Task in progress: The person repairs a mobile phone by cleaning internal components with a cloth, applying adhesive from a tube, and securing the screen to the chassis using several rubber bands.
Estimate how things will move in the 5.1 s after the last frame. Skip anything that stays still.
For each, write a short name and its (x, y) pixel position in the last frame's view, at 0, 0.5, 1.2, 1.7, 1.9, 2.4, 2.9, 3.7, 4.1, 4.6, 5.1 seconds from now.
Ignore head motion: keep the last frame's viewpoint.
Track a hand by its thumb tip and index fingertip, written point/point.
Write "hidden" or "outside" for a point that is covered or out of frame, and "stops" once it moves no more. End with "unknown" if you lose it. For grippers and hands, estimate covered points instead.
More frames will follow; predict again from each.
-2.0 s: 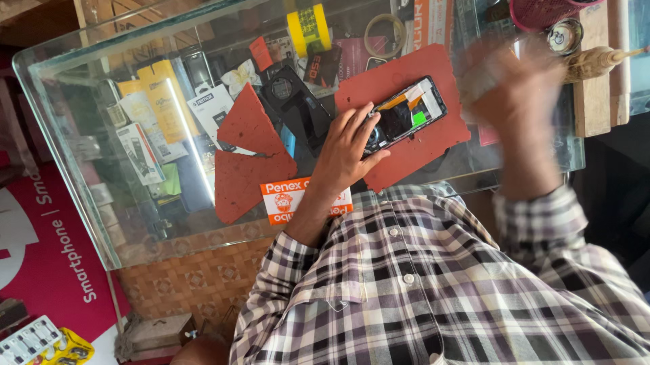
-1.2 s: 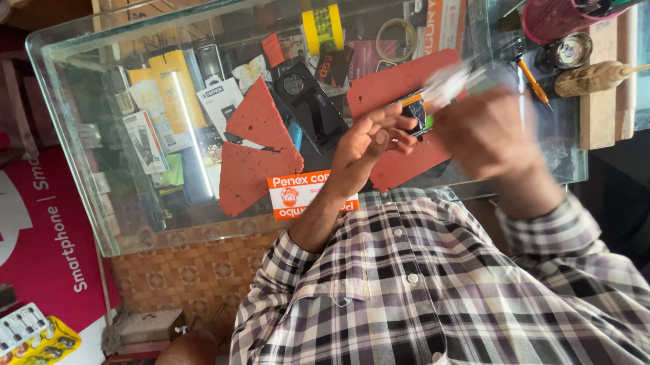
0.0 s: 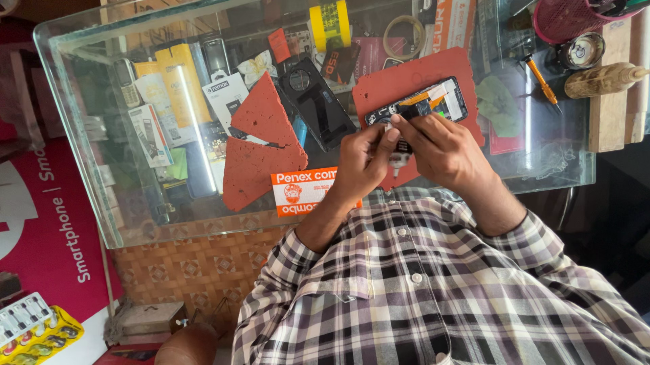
white and black glue tube: (400, 152) (400, 133) (420, 128) (416, 136) (499, 95) (401, 112) (392, 114) (392, 124) (393, 134) (400, 147) (404, 152)
left hand: (395, 133)/(399, 146) (394, 129)/(393, 139) (390, 143)/(387, 135) (385, 148)/(380, 150) (341, 138)/(339, 146) (356, 134)/(365, 125) (351, 129)/(354, 138) (353, 133)/(354, 141) stops
right hand: (419, 141)/(397, 119) (403, 141)/(407, 130) (422, 135)/(419, 117) (418, 144)/(412, 126) (490, 99)/(490, 86) (405, 116)/(402, 98) (399, 119)/(395, 100) (402, 131)/(394, 117) (403, 139)/(397, 128) (416, 156)/(401, 136) (420, 162)/(408, 142)

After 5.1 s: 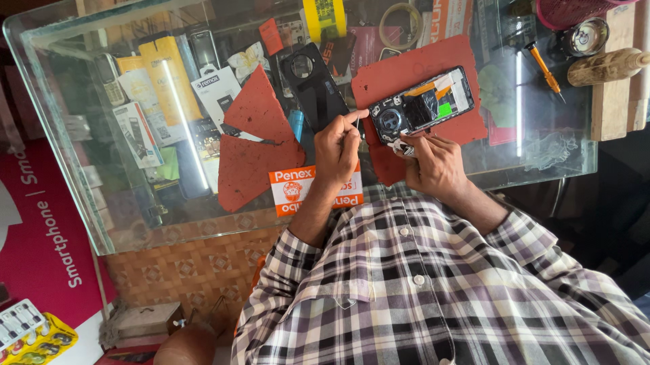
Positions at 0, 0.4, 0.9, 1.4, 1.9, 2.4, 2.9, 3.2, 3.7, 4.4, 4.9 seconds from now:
white and black glue tube: (403, 148) (414, 146) (430, 142) (445, 135) (457, 132) (474, 127) (493, 121) (502, 117) (502, 81) (485, 75) (492, 90)
right hand: (419, 158)/(408, 139) (419, 151)/(419, 137) (432, 148)/(434, 135) (447, 140)/(450, 131) (456, 136)/(460, 128) (469, 127)/(476, 123) (487, 119)/(493, 120) (497, 112)/(501, 115) (496, 80)/(502, 74) (483, 75)/(492, 58) (489, 87)/(497, 76)

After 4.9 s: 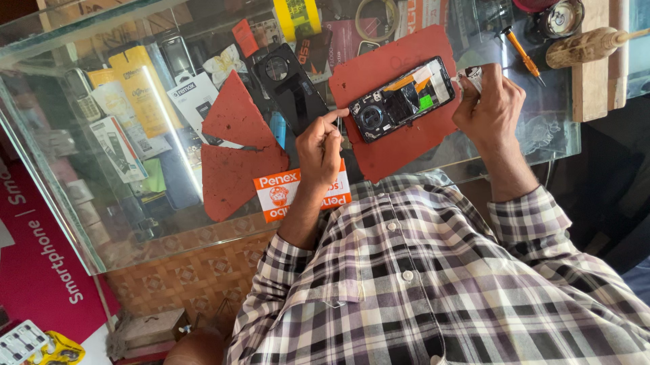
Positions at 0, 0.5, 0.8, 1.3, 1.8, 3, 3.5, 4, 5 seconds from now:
opened smartphone chassis: (401, 98) (401, 98) (401, 98) (401, 98) (401, 98) (401, 98) (401, 98) (411, 100) (400, 115)
white and black glue tube: (471, 79) (476, 93) (477, 99) (477, 104) (485, 77) (465, 69) (479, 75) (467, 85) (467, 96)
left hand: (333, 128)/(335, 141) (334, 128)/(335, 142) (333, 129)/(336, 141) (336, 130)/(336, 141) (335, 131)/(335, 142) outside (394, 37)/(388, 39) (406, 83)/(407, 77) (354, 129)/(352, 109)
right hand: (468, 76)/(475, 64) (473, 92)/(481, 76) (472, 98)/(482, 94) (472, 104)/(480, 97) (485, 95)/(477, 88) (452, 86)/(463, 83) (472, 80)/(475, 84) (459, 88)/(470, 89) (455, 100)/(466, 105)

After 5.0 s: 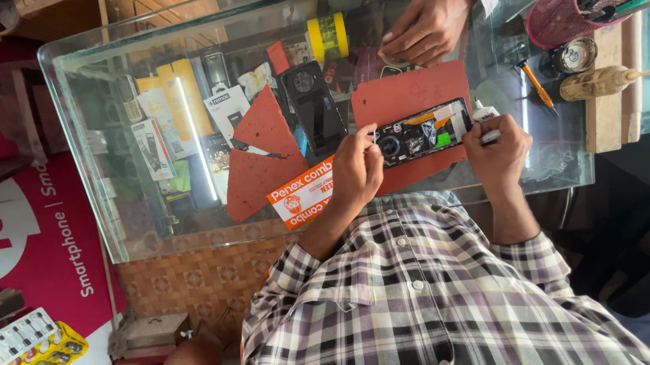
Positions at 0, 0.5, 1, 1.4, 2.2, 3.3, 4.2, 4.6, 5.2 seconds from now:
opened smartphone chassis: (421, 134) (419, 132) (415, 136) (417, 132) (414, 137) (404, 141) (404, 141) (404, 141) (407, 136)
white and black glue tube: (486, 121) (472, 123) (470, 123) (477, 120) (470, 115) (473, 68) (417, 146) (464, 125) (466, 113)
left hand: (375, 144)/(375, 126) (432, 147)/(422, 145) (405, 125)/(393, 109) (423, 169)/(417, 107) (421, 161)/(411, 108) (434, 97)/(410, 31) (371, 55)/(358, 4) (377, 74)/(377, 55) (387, 154)/(364, 134)
right hand: (474, 124)/(485, 129) (461, 127)/(472, 132) (459, 128)/(470, 131) (463, 136)/(466, 131) (461, 137)/(471, 130) (459, 75)/(481, 56) (413, 151)/(416, 131) (457, 117)/(463, 112) (459, 105)/(457, 108)

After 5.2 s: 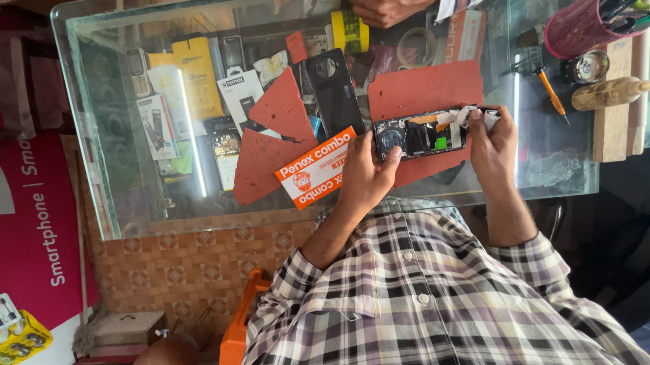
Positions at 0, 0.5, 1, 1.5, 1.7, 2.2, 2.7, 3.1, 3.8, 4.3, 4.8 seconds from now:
opened smartphone chassis: (420, 135) (416, 140) (422, 135) (420, 136) (420, 137) (416, 141) (417, 141) (423, 139) (428, 135) (430, 133) (444, 136)
white and black glue tube: (479, 118) (457, 123) (394, 126) (397, 125) (403, 125) (417, 125) (433, 120) (449, 117) (477, 111) (482, 123) (502, 136)
left hand: (399, 151)/(376, 130) (402, 171)/(366, 132) (406, 177)/(368, 128) (405, 177)/(368, 128) (404, 177)/(368, 128) (403, 177)/(369, 128) (402, 177)/(368, 129) (402, 177)/(369, 130) (402, 174)/(371, 125) (400, 174)/(369, 126) (387, 92)/(374, 75)
right hand: (474, 109)/(471, 112) (453, 122)/(462, 116) (391, 129)/(405, 121) (396, 128)/(409, 126) (403, 128)/(412, 124) (417, 127)/(423, 118) (435, 124)/(439, 117) (447, 119)/(456, 118) (472, 114)/(483, 112) (476, 123)/(487, 124) (490, 130)/(499, 133)

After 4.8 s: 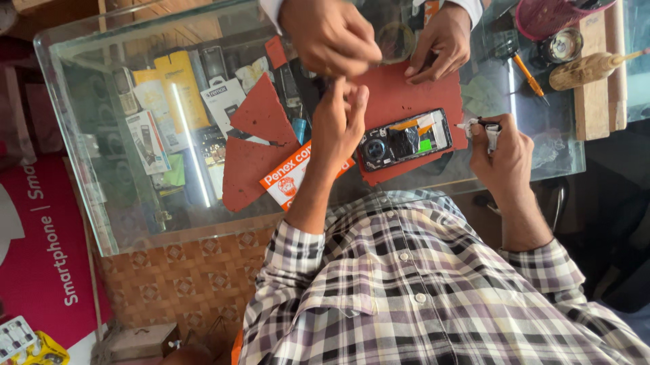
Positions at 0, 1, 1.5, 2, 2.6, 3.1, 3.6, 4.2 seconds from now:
opened smartphone chassis: (405, 139) (405, 139) (405, 139) (405, 139) (405, 139) (410, 151) (412, 154) (415, 149)
white and black glue tube: (484, 132) (513, 107) stops
phone back cover with round camera hole: (307, 89) (307, 89) (331, 95) (332, 130) (382, 95) (407, 149) stops
left hand: (369, 95)/(354, 78) (316, 23)/outside (351, 92)/(303, 61) (300, 69)/(295, 70) (351, 102)/(354, 99) (362, 160)/(340, 109) (380, 194)/(374, 158) (382, 179)/(374, 142)
right hand: (475, 125)/(485, 126) (430, 120)/(440, 92) (418, 83)/(441, 34) (395, 107)/(408, 53) (388, 141)/(400, 89) (432, 171)/(414, 143) (430, 176)/(411, 158) (424, 168)/(411, 147)

